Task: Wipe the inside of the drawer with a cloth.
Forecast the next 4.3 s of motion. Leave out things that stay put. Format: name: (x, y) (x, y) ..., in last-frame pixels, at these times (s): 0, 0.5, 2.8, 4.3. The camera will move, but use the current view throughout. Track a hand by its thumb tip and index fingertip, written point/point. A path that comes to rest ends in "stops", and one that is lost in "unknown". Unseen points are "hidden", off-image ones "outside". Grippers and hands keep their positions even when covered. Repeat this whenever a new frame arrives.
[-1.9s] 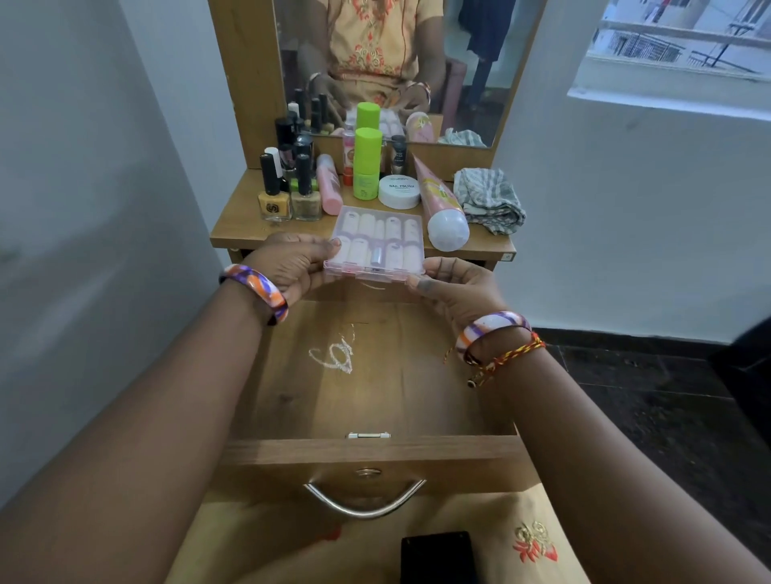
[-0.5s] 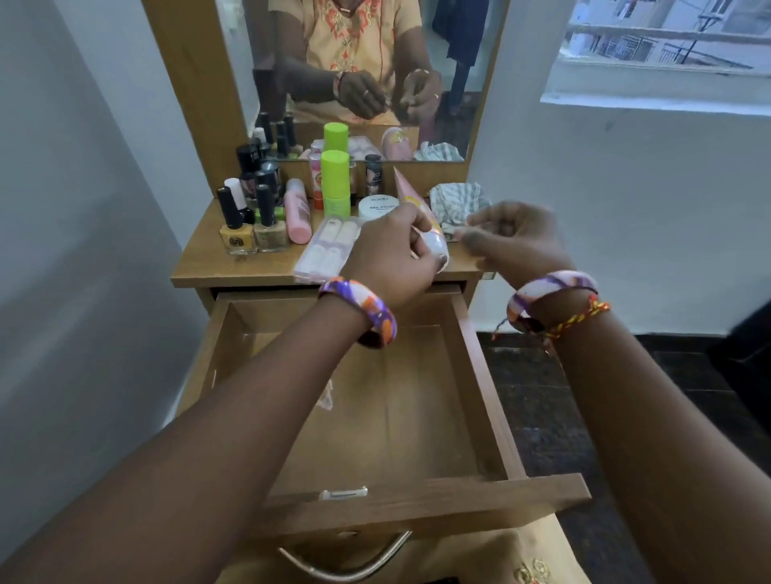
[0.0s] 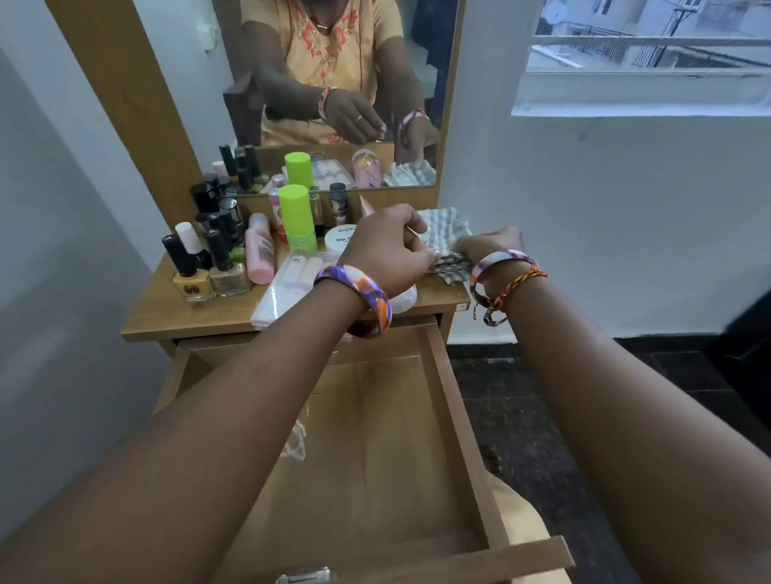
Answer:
grey and white checked cloth: (446, 241) (495, 226) (306, 468) (293, 428)
left hand: (433, 247)/(425, 228) (407, 232)/(395, 264) (292, 416)/(305, 426) (169, 370)/(177, 408)
right hand: (458, 248)/(464, 251) (520, 239)/(495, 212) (376, 473)/(339, 456) (286, 438)/(283, 398)

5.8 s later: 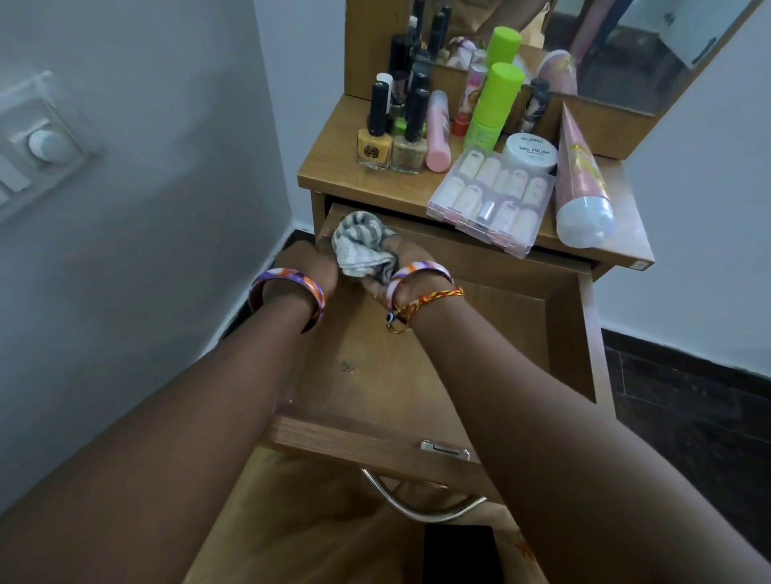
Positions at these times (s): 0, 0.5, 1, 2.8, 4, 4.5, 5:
grey and white checked cloth: hidden hidden (346, 278) (384, 405) (355, 295) (355, 264) (340, 298)

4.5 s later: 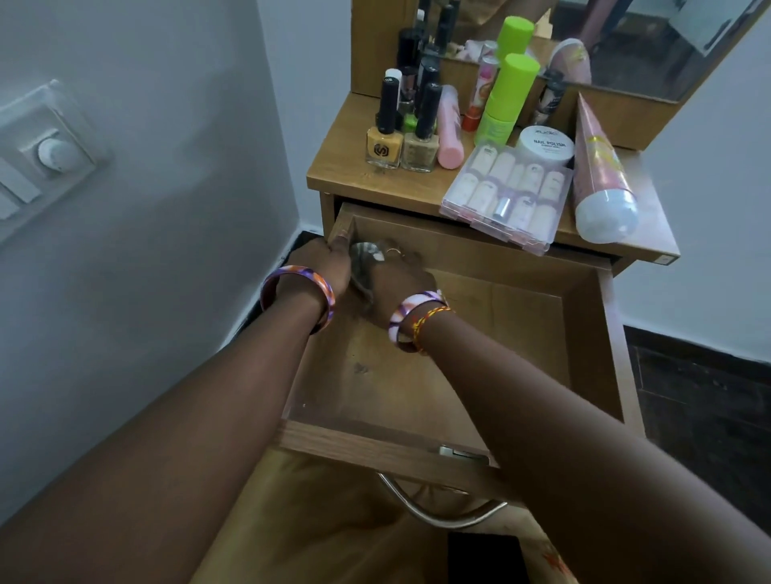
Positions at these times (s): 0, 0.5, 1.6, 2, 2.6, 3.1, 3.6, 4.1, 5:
grey and white checked cloth: (366, 265) (352, 300) (377, 399) (523, 422) (494, 291) (487, 313) (473, 339) (488, 379) (374, 262)
left hand: (339, 229)/(330, 257) (342, 230)/(333, 259) (340, 281)/(320, 250) (337, 273)/(320, 245) (334, 271)/(320, 249) (338, 268)/(321, 247) (341, 267)/(323, 249) (336, 276)/(321, 245) (338, 262)/(321, 252)
right hand: (357, 284)/(360, 249) (345, 284)/(354, 260) (387, 408)/(385, 398) (528, 422)/(534, 413) (513, 299)/(507, 278) (533, 300)/(542, 309) (474, 327)/(472, 312) (479, 333)/(502, 301) (358, 299)/(364, 265)

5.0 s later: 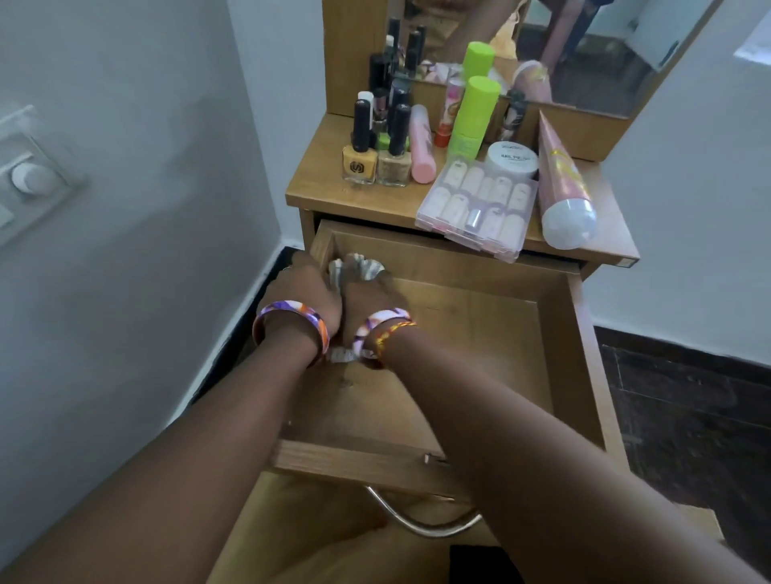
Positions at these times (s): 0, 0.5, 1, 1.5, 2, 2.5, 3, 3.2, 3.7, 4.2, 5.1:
grey and white checked cloth: (354, 275) (346, 408) (497, 428) (466, 422) (438, 416) (355, 406) (522, 293) (513, 298) (424, 283) (358, 265) (332, 398)
left hand: (319, 275)/(302, 266) (318, 259)/(306, 264) stops
right hand: (340, 310)/(345, 278) (352, 432)/(327, 391) (494, 442)/(468, 425) (488, 439)/(454, 423) (461, 440)/(414, 404) (360, 436)/(330, 401) (509, 331)/(507, 318) (493, 331)/(496, 327) (410, 306)/(410, 306) (350, 300)/(350, 272) (373, 381)/(401, 384)

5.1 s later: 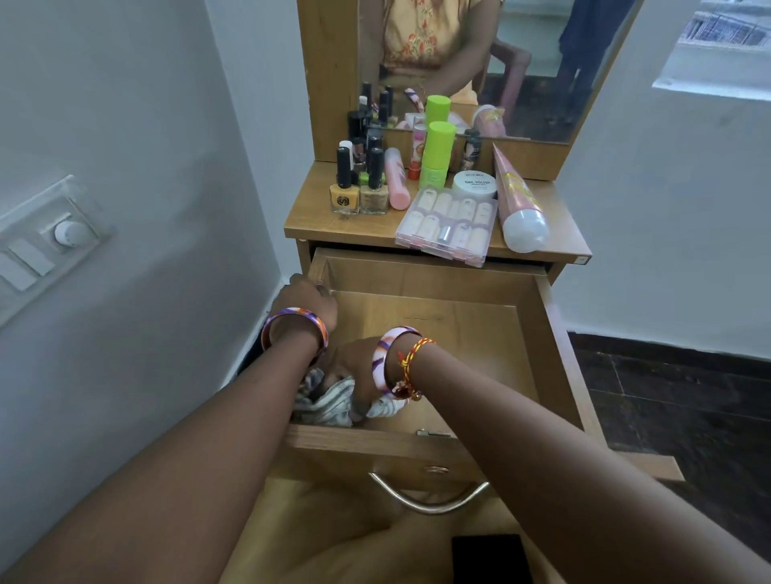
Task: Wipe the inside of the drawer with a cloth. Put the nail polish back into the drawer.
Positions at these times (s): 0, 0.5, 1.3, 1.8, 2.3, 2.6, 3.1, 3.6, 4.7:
grey and white checked cloth: (335, 401) (421, 403) (421, 379) (598, 210) (573, 201) (562, 188) (561, 200) stops
left hand: (314, 284)/(302, 290) (313, 285)/(302, 291) (343, 273)/(328, 262) (582, 153)/(575, 173) (573, 178)/(568, 165) (563, 199)/(555, 199) (572, 166)/(571, 149) (428, 66)/(426, 50) (338, 122)/(333, 127)
right hand: (371, 382)/(395, 382) (442, 422)/(418, 407) (445, 404)/(421, 381) (631, 192)/(590, 188) (578, 202)/(573, 200) (568, 194)/(573, 199) (600, 174)/(604, 168) (502, 131)/(497, 130) (382, 142)/(366, 134)

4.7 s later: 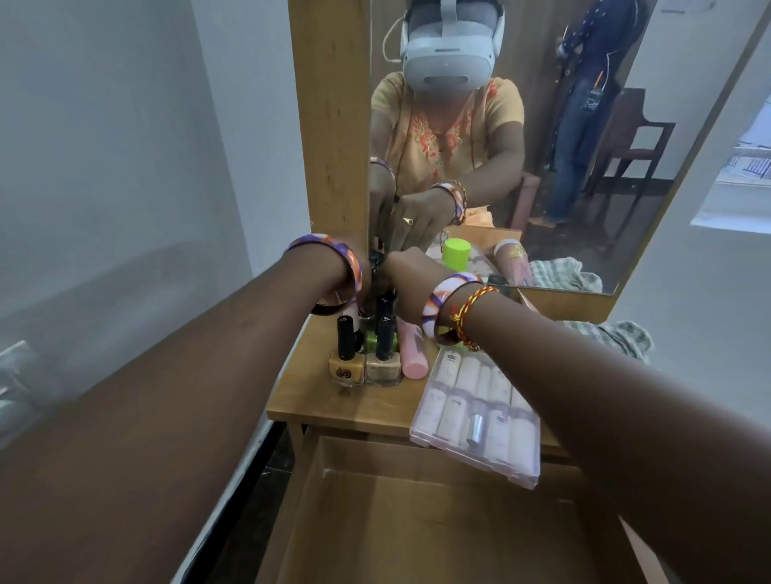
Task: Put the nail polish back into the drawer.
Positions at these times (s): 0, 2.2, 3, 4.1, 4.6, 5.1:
dark nail polish bottle with pale cap: hidden (531, 556) (549, 573) (547, 540) (547, 496) (550, 482)
nail polish bottle with blue and white label: hidden (565, 516) outside (610, 562) (587, 531) (579, 515)
left hand: (341, 284)/(336, 283) (564, 529)/(538, 467) (570, 523)/(550, 487) (542, 529)/(545, 535) (550, 500)/(543, 477) (543, 495)/(536, 484)
right hand: (394, 298)/(375, 285) (586, 489)/(564, 438) (632, 548)/(605, 506) (624, 528)/(608, 511) (619, 508)/(590, 474) (597, 494)/(574, 465)

